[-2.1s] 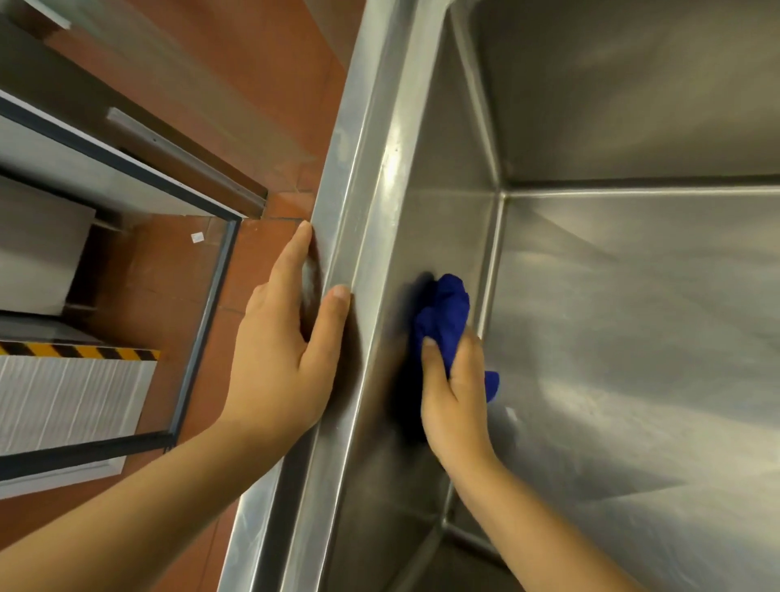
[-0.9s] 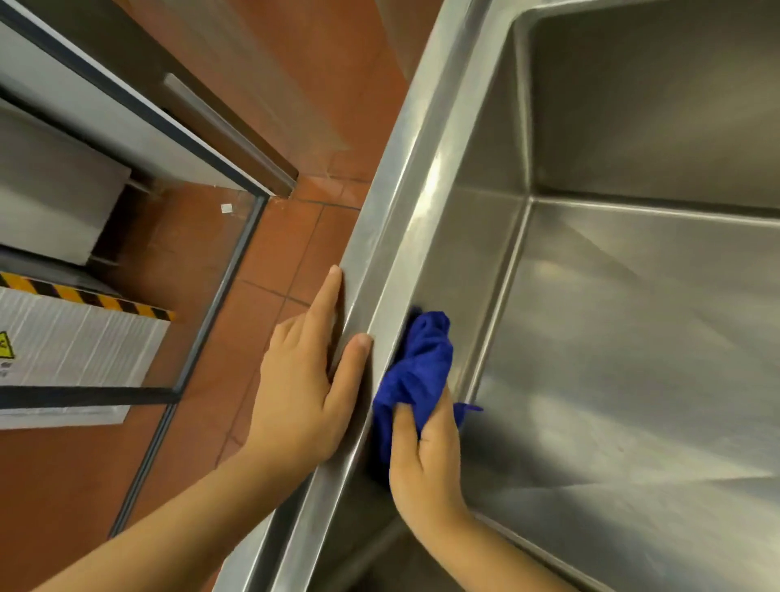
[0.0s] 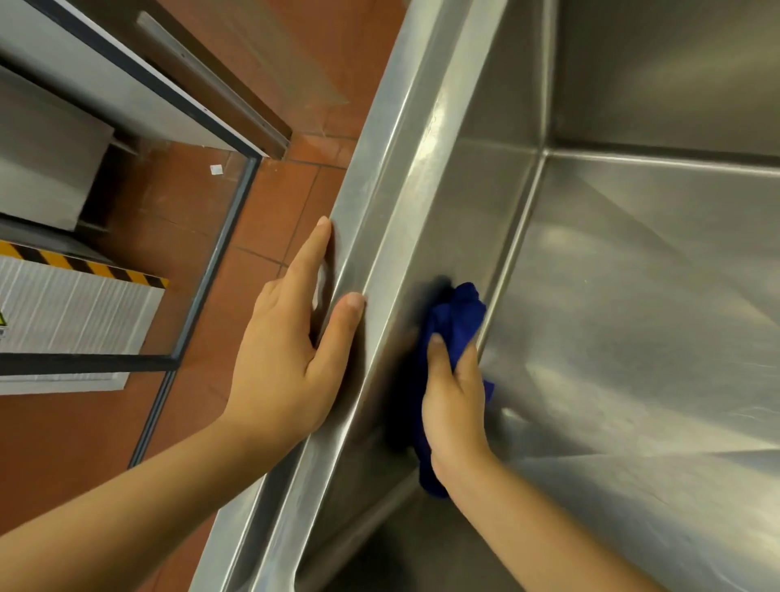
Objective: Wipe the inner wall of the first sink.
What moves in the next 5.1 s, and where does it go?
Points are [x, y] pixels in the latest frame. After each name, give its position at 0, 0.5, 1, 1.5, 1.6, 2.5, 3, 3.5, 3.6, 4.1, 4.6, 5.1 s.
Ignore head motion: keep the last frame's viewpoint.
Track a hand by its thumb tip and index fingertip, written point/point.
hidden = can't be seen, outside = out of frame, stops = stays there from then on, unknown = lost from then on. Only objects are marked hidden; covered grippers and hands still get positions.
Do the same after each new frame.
blue cleaning cloth: [448, 354] [455, 386] [413, 415] [419, 398] [424, 399] [428, 478] [414, 518] [381, 537] outside [406, 541] outside [491, 590]
left hand: [356, 298]/[328, 218] [354, 294]/[324, 214] [304, 414]/[301, 381] [312, 397]/[297, 393] [311, 400]/[298, 390] [306, 397]/[298, 397] [307, 399]/[292, 400] [308, 395]/[292, 402] [307, 393]/[292, 404] [306, 397]/[289, 399] outside/[225, 518] [325, 589]/[227, 565]
right hand: [435, 332]/[440, 312] [455, 336]/[462, 321] [395, 391]/[399, 372] [407, 423]/[417, 371] [415, 426]/[416, 387] [414, 464]/[422, 471] [406, 525]/[418, 521] [370, 560]/[385, 569] outside [411, 556]/[428, 579] outside [467, 572]/outside

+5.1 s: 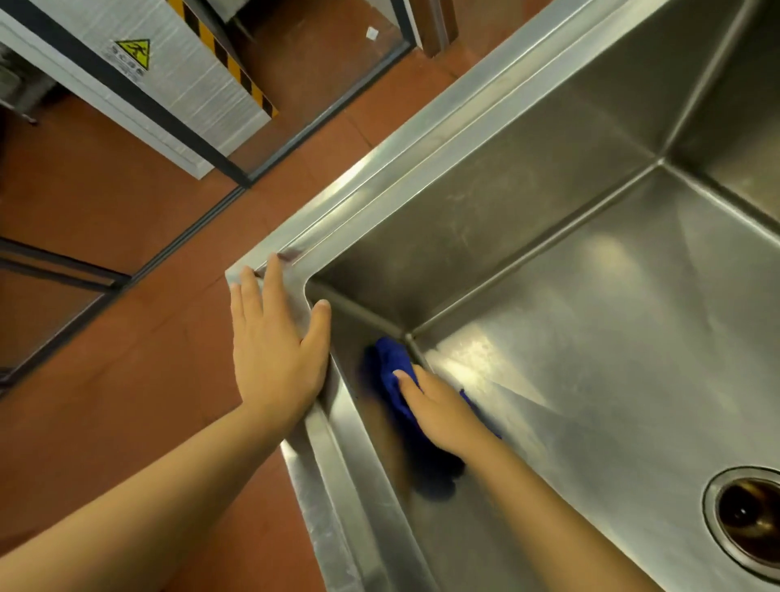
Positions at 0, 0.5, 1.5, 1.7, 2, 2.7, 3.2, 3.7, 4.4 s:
blue cleaning cloth: [402, 385] [388, 353] [410, 368] [387, 392] [402, 400] [396, 502] [421, 447] [414, 407] [429, 402]
left hand: [319, 297]/[274, 250] [304, 296]/[281, 249] [305, 300]/[282, 266] [304, 297]/[267, 272] [305, 296]/[258, 264] [349, 358]/[297, 318] [344, 357]/[303, 314] [345, 363]/[307, 340] [343, 363]/[304, 345]
right hand: [395, 367]/[394, 393] [386, 346]/[382, 353] [406, 354]/[408, 376] [383, 383]/[384, 409] [393, 381]/[389, 387] [393, 474]/[385, 523] [410, 434]/[406, 455] [408, 390]/[400, 402] [426, 385]/[423, 400]

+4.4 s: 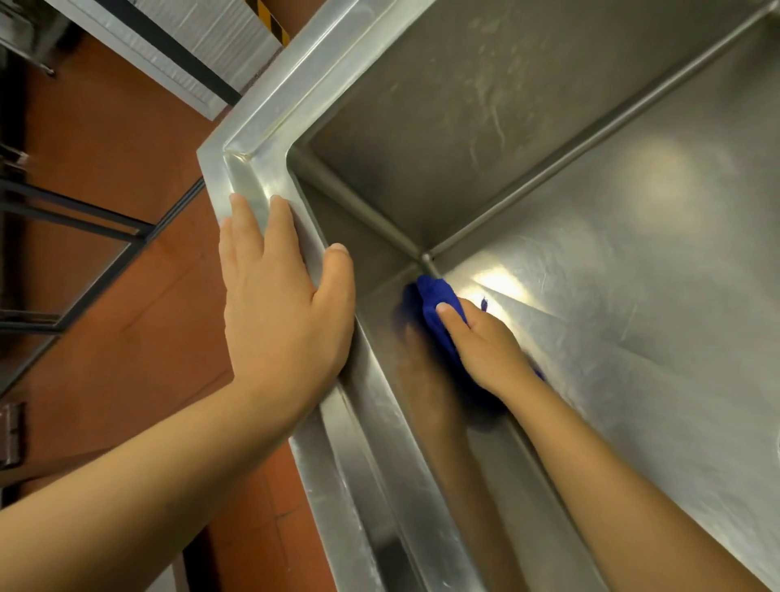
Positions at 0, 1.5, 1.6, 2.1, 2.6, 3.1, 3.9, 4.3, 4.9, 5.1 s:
blue cleaning cloth: [447, 320] [479, 416] [491, 404] [489, 386] [488, 392] [502, 516] outside [556, 575] [553, 477] [529, 467]
left hand: [334, 246]/[290, 233] [381, 340]/[331, 293] [380, 343]/[321, 271] [370, 330]/[312, 263] [381, 337]/[312, 261] [373, 329]/[316, 269] [443, 455]/[361, 356] [442, 456]/[361, 360] [446, 458]/[360, 357] [426, 446]/[356, 356]
right hand: [444, 299]/[441, 320] [481, 390]/[461, 394] [484, 378]/[470, 393] [481, 356]/[470, 372] [484, 370]/[479, 395] [512, 516]/[501, 516] [569, 585]/[531, 568] [555, 562]/[520, 540] [545, 450]/[530, 463] [523, 442]/[518, 470]

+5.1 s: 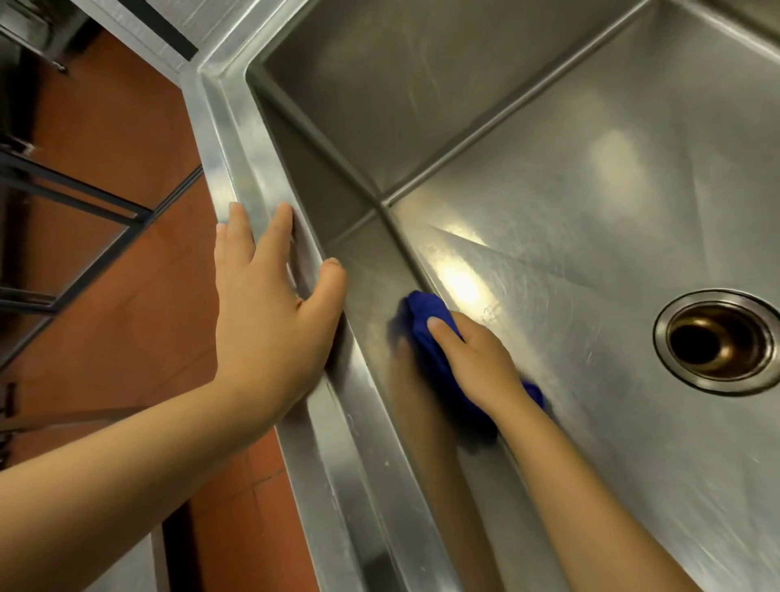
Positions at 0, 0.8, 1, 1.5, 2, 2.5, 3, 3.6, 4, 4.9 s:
blue cleaning cloth: [440, 338] [434, 474] [459, 451] [489, 512] [503, 480] [510, 440] [550, 506] [540, 534] [534, 569] outside
left hand: [327, 253]/[280, 189] [331, 256]/[288, 202] [334, 256]/[285, 199] [389, 361]/[310, 287] [391, 371]/[318, 291] [403, 385]/[329, 293] [395, 378]/[328, 315] [385, 368]/[328, 311] [387, 366]/[326, 310] [424, 464]/[361, 394]
right hand: [434, 315]/[433, 343] [443, 488]/[443, 505] [454, 428]/[434, 440] [490, 486]/[469, 492] [497, 452]/[480, 448] [505, 413]/[492, 427] [535, 474]/[528, 494] [531, 515]/[517, 511] [527, 547]/[508, 549] [584, 586]/[561, 574]

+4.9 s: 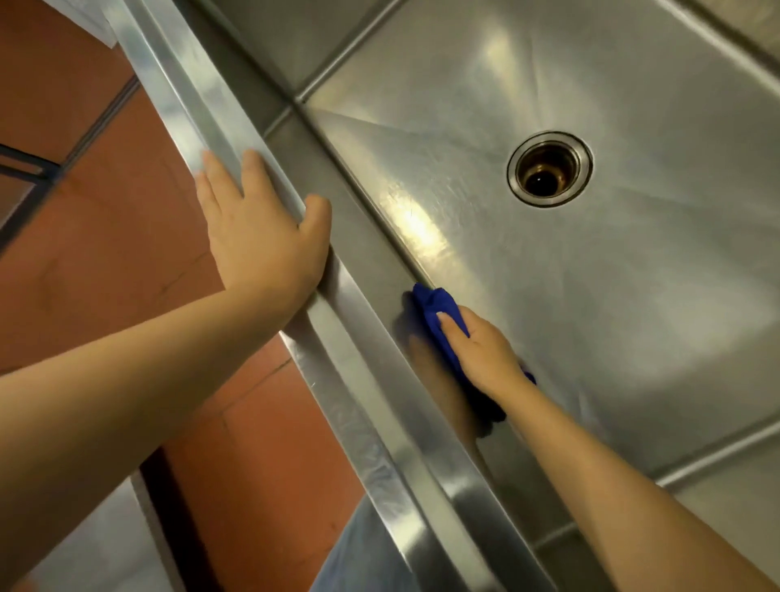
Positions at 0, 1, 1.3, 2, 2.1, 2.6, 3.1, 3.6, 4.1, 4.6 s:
blue cleaning cloth: [448, 336] [494, 359] [646, 281] outside outside [735, 394] outside [625, 583] [624, 570] [620, 568]
left hand: [306, 197]/[262, 167] [334, 193]/[314, 137] [477, 78]/[500, 25] outside outside outside [640, 572]/outside outside outside outside
right hand: [439, 310]/[433, 320] [502, 292]/[480, 293] [757, 195]/[697, 179] outside outside outside outside outside outside outside

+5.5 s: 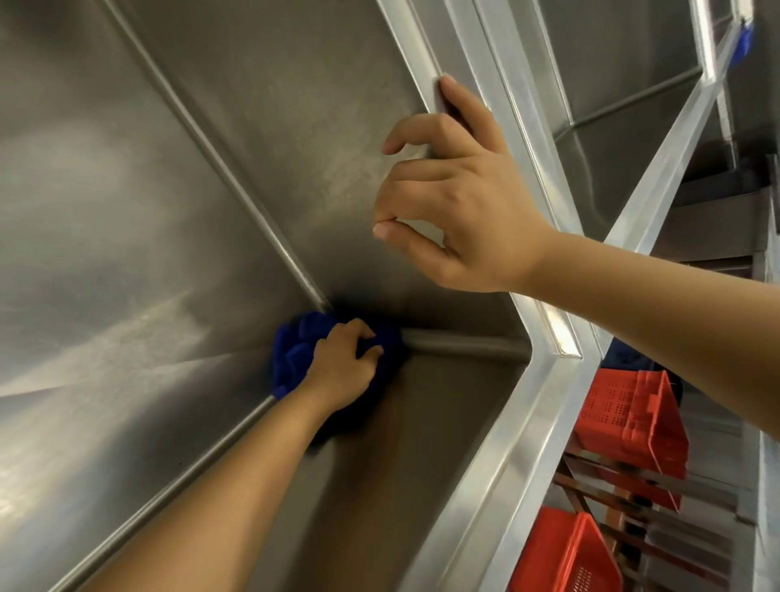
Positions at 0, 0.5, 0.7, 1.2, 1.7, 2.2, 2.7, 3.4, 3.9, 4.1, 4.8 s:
blue cleaning cloth: [327, 360] [352, 409] [368, 503] [310, 542] [278, 511] [231, 488] [193, 512] [144, 587] [154, 467] [178, 315] outside
left hand: [382, 343]/[381, 343] [394, 387]/[397, 382] [420, 484]/[428, 481] [358, 521]/[370, 529] [320, 496]/[335, 494] [278, 466]/[290, 472] [257, 481]/[265, 483] [201, 554]/[211, 557] [173, 383]/[198, 369] [174, 236]/[201, 236] outside
right hand: [385, 208]/[391, 218] [380, 210]/[389, 217] [414, 299]/[405, 300] [391, 399]/[379, 400] [385, 397]/[375, 407] [387, 401]/[376, 408] [391, 398]/[380, 405] [387, 412]/[377, 421] [289, 285]/[314, 290] [285, 127]/[296, 134] outside

